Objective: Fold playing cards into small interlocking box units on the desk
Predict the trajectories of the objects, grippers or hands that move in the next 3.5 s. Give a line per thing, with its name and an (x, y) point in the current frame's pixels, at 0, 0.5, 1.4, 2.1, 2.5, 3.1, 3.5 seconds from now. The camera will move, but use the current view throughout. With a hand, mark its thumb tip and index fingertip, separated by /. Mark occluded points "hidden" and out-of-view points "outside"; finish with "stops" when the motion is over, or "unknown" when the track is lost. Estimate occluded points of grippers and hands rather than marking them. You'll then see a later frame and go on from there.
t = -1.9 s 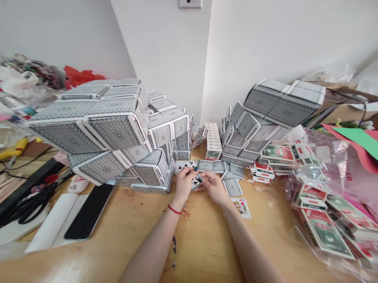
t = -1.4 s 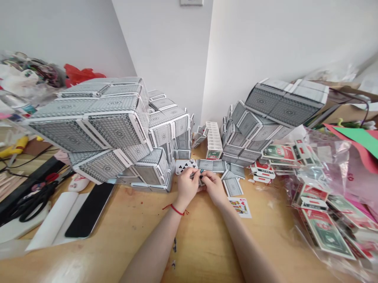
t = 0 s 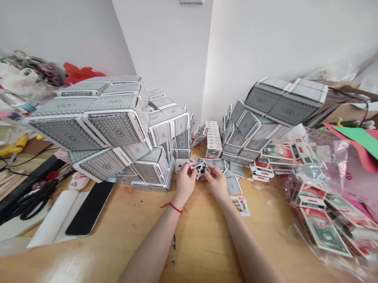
pair of playing cards folded into a grey-backed unit: (201, 170) (199, 169) (202, 177) (208, 165) (208, 171) (206, 172) (203, 174)
left hand: (195, 170)/(197, 164) (192, 168)/(192, 165) (199, 171)/(205, 165) (193, 169)/(191, 165) (206, 180)/(205, 181) (201, 183)/(198, 185) (198, 184)/(197, 185)
right hand: (204, 171)/(206, 166) (207, 169)/(204, 169) (203, 174)/(199, 170) (220, 165)/(215, 161) (211, 168)/(209, 165) (211, 169)/(207, 167) (207, 171)/(204, 168)

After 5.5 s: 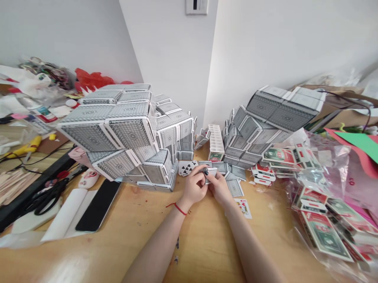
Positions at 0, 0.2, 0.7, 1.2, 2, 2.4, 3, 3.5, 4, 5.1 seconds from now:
pair of playing cards folded into a grey-backed unit: (210, 175) (211, 176) (212, 182) (211, 174) (207, 169) (209, 173) (204, 170) stops
left hand: (204, 184)/(203, 187) (205, 185)/(203, 188) (205, 190)/(203, 191) (200, 171)/(201, 180) (206, 176)/(201, 174) (211, 184)/(205, 179) (203, 179)/(201, 178) (202, 181)/(204, 179) (201, 181)/(204, 180) (202, 180)/(204, 164)
right hand: (207, 173)/(207, 171) (208, 174)/(207, 173) (208, 176)/(206, 173) (209, 177)/(216, 162) (210, 173)/(212, 164) (211, 177)/(210, 163) (211, 173)/(203, 171) (210, 172)/(203, 174) (209, 172)/(205, 179) (206, 182)/(201, 167)

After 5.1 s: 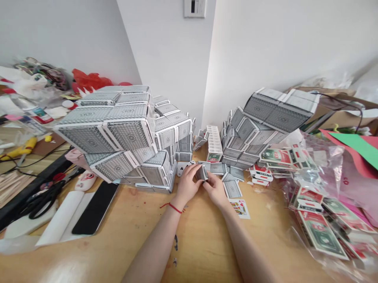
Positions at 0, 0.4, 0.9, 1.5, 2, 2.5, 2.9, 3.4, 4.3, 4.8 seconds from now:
pair of playing cards folded into a grey-backed unit: (202, 173) (201, 174) (200, 174) (200, 174) (199, 176) (203, 171) (223, 169) (224, 173) stops
red king playing card: (239, 208) (239, 208) (239, 208) (239, 208) (239, 208) (239, 208) (239, 208) (239, 208) (228, 197) (223, 191)
left hand: (201, 180)/(202, 165) (198, 180)/(202, 167) (200, 179)/(203, 166) (200, 174)/(200, 170) (191, 169)/(195, 174) (198, 172)/(198, 175) (208, 182)/(208, 186) (203, 181)/(207, 180) stops
right hand: (204, 183)/(199, 168) (204, 181)/(199, 169) (205, 178)/(199, 173) (204, 176)/(203, 174) (200, 178)/(200, 181) (205, 175)/(204, 177) (225, 171)/(229, 164) (225, 181)/(224, 175) (230, 205)/(222, 199) (219, 178)/(217, 175)

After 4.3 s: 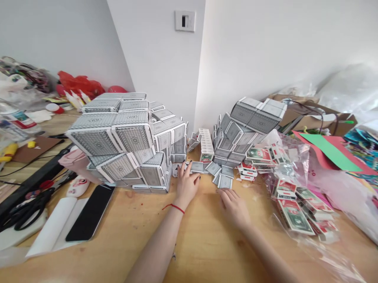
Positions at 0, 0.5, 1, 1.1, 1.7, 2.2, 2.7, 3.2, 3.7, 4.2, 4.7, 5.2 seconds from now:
red king playing card: (220, 190) (215, 185) (216, 187) (215, 186) (219, 183) (212, 178) (210, 172) (204, 178) (205, 174) stops
eight of spades playing card: (178, 169) (178, 169) (178, 169) (178, 169) (194, 179) (197, 188) (189, 176) (196, 177) stops
left hand: (198, 179)/(201, 175) (198, 180)/(202, 176) (197, 181)/(203, 172) (196, 180)/(201, 176) (203, 188)/(205, 181) (194, 193)/(195, 181) (184, 173)/(187, 180) (195, 176)/(193, 169) (194, 173)/(193, 177) (193, 171)/(193, 175) (193, 172)/(194, 171) (193, 173)/(195, 171)
right hand: (222, 199)/(215, 195) (212, 176)/(210, 173) (209, 178)/(204, 174) (209, 178)/(204, 173) (213, 176)/(210, 170) (213, 171)/(212, 172) (215, 173)/(215, 170) (206, 181)/(208, 179) (201, 175)/(206, 169) (202, 173)/(200, 175) stops

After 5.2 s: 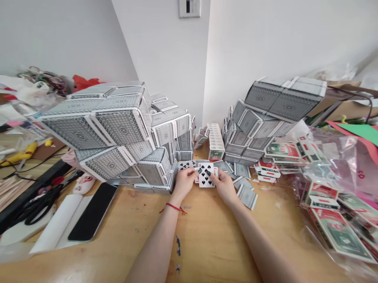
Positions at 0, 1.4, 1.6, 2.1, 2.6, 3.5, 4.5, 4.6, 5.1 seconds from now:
red king playing card: (211, 174) (203, 173) (204, 171) (203, 171) (205, 174) (205, 174) (204, 188) (205, 200) (207, 215)
eight of spades playing card: (206, 175) (210, 172) (211, 171) (211, 171) (213, 174) (213, 175) (214, 192) (216, 203) (219, 218)
left hand: (201, 172)/(203, 170) (201, 171)/(204, 167) (203, 171)/(205, 167) (202, 170)/(205, 169) (203, 174)/(207, 169) (203, 174)/(207, 168) (205, 191)/(206, 177) (205, 202)/(207, 187) (204, 216)/(207, 200)
right hand: (210, 173)/(208, 173) (214, 172)/(211, 170) (215, 171)/(212, 169) (214, 171)/(213, 170) (215, 174)/(217, 172) (215, 174)/(215, 171) (216, 191)/(216, 183) (218, 201)/(217, 193) (220, 216)/(218, 206)

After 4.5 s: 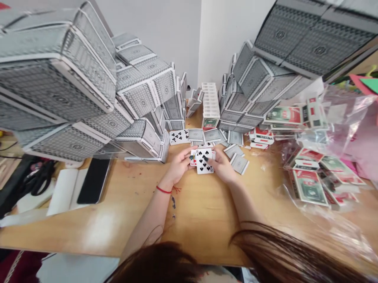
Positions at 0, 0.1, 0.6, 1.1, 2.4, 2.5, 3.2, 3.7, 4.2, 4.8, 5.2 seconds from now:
red king playing card: (194, 158) (195, 168) (196, 181) (195, 180) (194, 179) (194, 179) (195, 179) (194, 178) (196, 179) stops
eight of spades playing card: (204, 161) (205, 171) (207, 183) (206, 182) (205, 181) stops
left hand: (195, 161)/(197, 147) (195, 170)/(197, 157) (193, 183)/(197, 169) (193, 179)/(194, 172) (198, 168)/(197, 167) (197, 168)/(197, 167) (198, 168)/(196, 167) (193, 175)/(196, 171) (197, 180)/(200, 176) (202, 180)/(199, 176) (200, 177)/(199, 176)
right hand: (206, 161)/(207, 153) (207, 169)/(207, 162) (208, 181)/(207, 173) (209, 180)/(208, 170) (208, 180)/(204, 170) (208, 180)/(204, 169) (207, 180)/(204, 169) (208, 179)/(204, 172) stops

